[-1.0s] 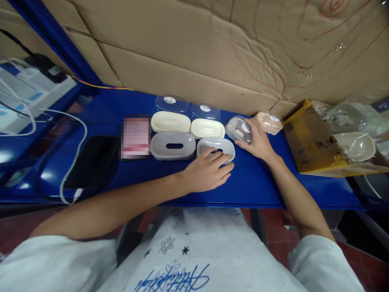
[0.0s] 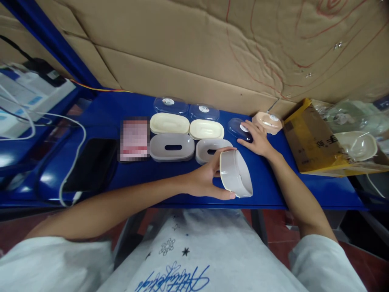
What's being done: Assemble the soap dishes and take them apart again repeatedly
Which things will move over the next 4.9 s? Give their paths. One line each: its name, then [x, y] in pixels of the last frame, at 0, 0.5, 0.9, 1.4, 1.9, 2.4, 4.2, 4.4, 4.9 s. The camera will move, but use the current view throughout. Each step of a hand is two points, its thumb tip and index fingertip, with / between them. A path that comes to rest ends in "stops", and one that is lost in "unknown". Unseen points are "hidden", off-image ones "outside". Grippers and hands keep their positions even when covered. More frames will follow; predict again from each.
gray slotted soap dish tray: [236, 173] [235, 173] [232, 153] [238, 144] [241, 134] [251, 146] [260, 156] stops
cream soap dish base: [226, 177] [226, 176] [228, 164] [229, 157] [241, 165] [242, 171] hidden [249, 136] [244, 134]
clear lid with sticker: [240, 128] [236, 117] stops
left hand: [232, 197]/[240, 148] [229, 194]/[238, 147] [234, 175]/[225, 136] [230, 167]/[222, 134] [234, 186]/[231, 142] [233, 195]/[237, 151] [229, 194]/[234, 195] stops
right hand: [238, 140]/[241, 124] [239, 138]/[236, 127] [250, 174]/[234, 135] [251, 157]/[237, 136] [238, 146]/[240, 133] [252, 160]/[247, 140] unknown

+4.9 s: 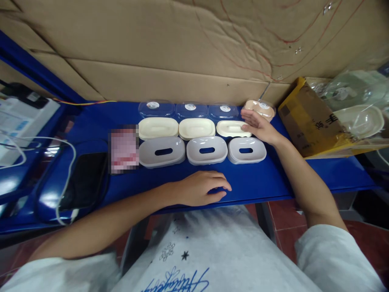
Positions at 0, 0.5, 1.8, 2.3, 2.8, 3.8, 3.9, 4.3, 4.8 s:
peach slotted soap dish tray: [259, 110] [256, 111] [216, 147] [221, 141] [246, 105] [238, 110] [224, 131] [219, 146] [225, 153]
cream soap dish base: hidden hidden [219, 148] [196, 150] [220, 156] [218, 152] [217, 154] [225, 167] [227, 171]
clear lid with sticker: [261, 107] [258, 108] [220, 141] [225, 137] [251, 98] [242, 104] [229, 123] [221, 137] [257, 106]
left hand: [226, 194]/[232, 194] [226, 194]/[231, 194] [223, 174]/[206, 125] [218, 167]/[207, 131] [223, 184]/[213, 137] [222, 174]/[213, 134] [222, 172]/[210, 130] [220, 169]/[208, 127] [224, 179]/[213, 135]
right hand: [240, 129]/[237, 112] [249, 121]/[260, 101] [227, 172]/[226, 127] [224, 167]/[237, 124] [258, 121]/[251, 100] [247, 127]/[251, 99] [239, 148]/[241, 111] [235, 168]/[228, 127] [258, 113]/[260, 101]

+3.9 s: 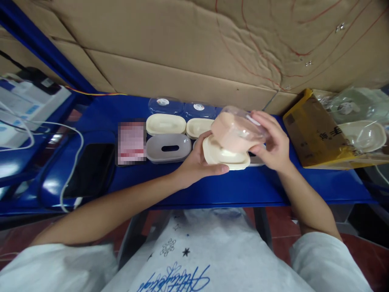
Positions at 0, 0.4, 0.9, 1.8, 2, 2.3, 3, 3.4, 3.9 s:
peach slotted soap dish tray: [236, 133] [230, 147] [233, 154] [240, 150] [270, 124] [292, 138] [284, 163] stops
cream soap dish base: [226, 155] [232, 168] [233, 172] [230, 168] [230, 162] [231, 166] [233, 165] [250, 149] [271, 134]
clear lid with sticker: [242, 126] [233, 139] [264, 113] [259, 118] stops
left hand: [230, 172]/[219, 131] [228, 169]/[218, 128] [231, 179]/[222, 136] [234, 177]/[226, 136] [233, 177]/[227, 139] [234, 181]/[231, 145] [235, 183]/[232, 143] [235, 182]/[232, 136] [236, 185]/[240, 168]
right hand: [247, 150]/[252, 115] [242, 169]/[239, 130] [264, 119]/[267, 108] [252, 167]/[239, 130] [272, 137]/[271, 110] [286, 143]/[293, 123] [283, 177]/[288, 134] [251, 168]/[248, 128] [274, 142]/[268, 132]

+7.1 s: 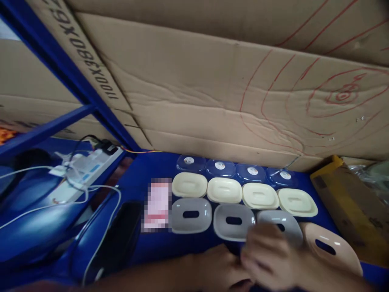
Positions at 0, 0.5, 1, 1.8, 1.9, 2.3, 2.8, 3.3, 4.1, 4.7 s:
gray slotted soap dish tray: [191, 216] [191, 216] [191, 215] [196, 238] [198, 252] [180, 246] [198, 268] [209, 269] [216, 268] [199, 259]
gray slotted soap dish tray: [234, 222] [234, 222] [234, 222] [234, 222] [234, 222] [219, 218] [237, 222] stops
cream soap dish base: [190, 186] [188, 185] [190, 187] [220, 286] [221, 291] [204, 282] [224, 280] hidden hidden [199, 257]
left hand: outside/[246, 289] outside/[246, 291] [214, 255]/[216, 229] [190, 260]/[197, 231] [192, 276]/[201, 241] [183, 274]/[183, 240] [190, 289]/[200, 260] [195, 289]/[213, 263] [205, 287]/[223, 262] [190, 286]/[193, 243]
right hand: [236, 249]/[238, 254] [193, 193]/[188, 184] [194, 189]/[188, 184] [229, 279]/[220, 267] [225, 278]/[220, 266] [212, 274]/[207, 258] [238, 262]/[227, 257] [252, 265]/[241, 257] outside/[233, 247] [216, 216]/[208, 198]

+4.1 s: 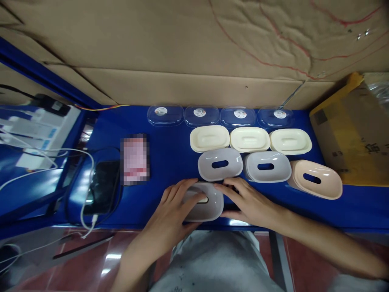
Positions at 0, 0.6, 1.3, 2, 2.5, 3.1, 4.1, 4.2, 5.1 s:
gray slotted soap dish tray: [201, 202] [187, 198] [178, 203] [210, 210] [215, 210] [216, 209] [219, 207] [219, 207] [194, 203]
cream soap dish base: hidden [184, 196] [174, 201] hidden hidden hidden hidden hidden hidden
clear lid with sticker: [165, 115] [165, 115] [160, 115] [209, 206] [214, 207] [216, 206] [219, 204] [218, 204] [192, 201]
left hand: [192, 215]/[205, 197] [180, 215]/[173, 187] [169, 219]/[163, 193] [198, 223]/[189, 188] [200, 222]/[200, 189] [202, 223]/[202, 189] [214, 225]/[216, 190] [214, 226]/[215, 190] [188, 220]/[192, 189]
right hand: [220, 215]/[214, 186] [193, 162]/[182, 145] [165, 129]/[158, 109] [221, 225]/[212, 205] [223, 226]/[215, 207] [224, 231]/[225, 182] [225, 225]/[224, 183] [225, 226]/[223, 184] [225, 220]/[224, 187]

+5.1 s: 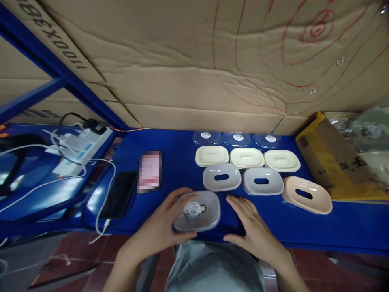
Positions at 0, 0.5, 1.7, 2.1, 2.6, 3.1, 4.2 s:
gray slotted soap dish tray: [198, 213] [172, 139] stops
gray slotted soap dish tray: [222, 178] [222, 178] [197, 187] [198, 186] [194, 185] [204, 185] [204, 190]
cream soap dish base: [211, 157] [211, 157] [211, 157] [211, 158] [221, 173] [205, 184] [204, 188]
clear lid with sticker: [196, 209] [171, 135] stops
left hand: [191, 230]/[198, 196] [174, 147]/[169, 129] [193, 206]/[193, 189] [189, 201]/[185, 178] [187, 202]/[177, 177] [197, 200]/[192, 176] [199, 208]/[199, 177]
right hand: [226, 234]/[225, 199] [226, 226]/[220, 204] [224, 180]/[216, 166] [217, 169]/[211, 150] [217, 190]/[206, 159] [221, 203]/[219, 167] [221, 198]/[213, 174]

